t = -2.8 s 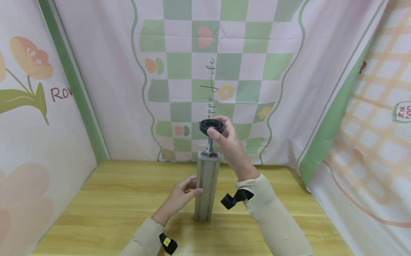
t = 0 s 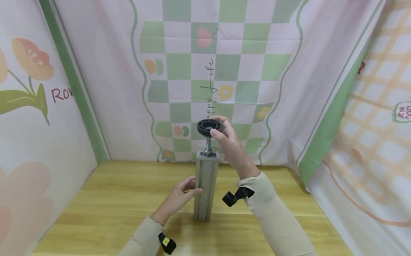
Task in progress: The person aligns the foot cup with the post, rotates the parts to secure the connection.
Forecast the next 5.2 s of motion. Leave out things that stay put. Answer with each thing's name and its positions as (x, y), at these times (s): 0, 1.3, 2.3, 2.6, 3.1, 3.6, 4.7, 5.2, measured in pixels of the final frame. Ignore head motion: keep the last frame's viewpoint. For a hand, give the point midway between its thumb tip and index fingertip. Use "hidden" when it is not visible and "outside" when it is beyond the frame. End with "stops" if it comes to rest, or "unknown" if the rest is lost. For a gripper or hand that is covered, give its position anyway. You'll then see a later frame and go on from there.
right hand: (219, 125) (220, 119) (220, 125) (220, 126) (219, 126) (223, 117) (217, 123) (218, 124)

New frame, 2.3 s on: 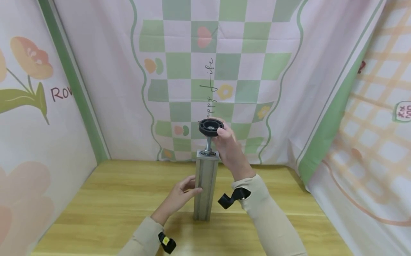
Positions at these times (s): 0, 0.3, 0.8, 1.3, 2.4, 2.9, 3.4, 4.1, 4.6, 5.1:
right hand: (220, 124) (220, 125) (219, 125) (223, 116) (217, 122) (218, 124) (216, 124) (218, 120) stops

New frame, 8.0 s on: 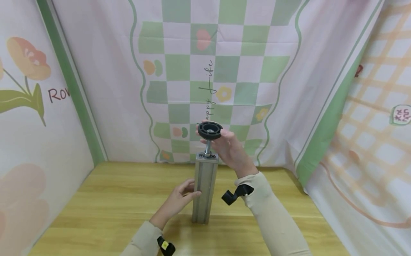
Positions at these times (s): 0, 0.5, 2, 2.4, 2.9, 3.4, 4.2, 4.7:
right hand: (219, 126) (219, 127) (219, 121) (217, 124) (217, 127) (216, 127) (216, 127) (222, 117)

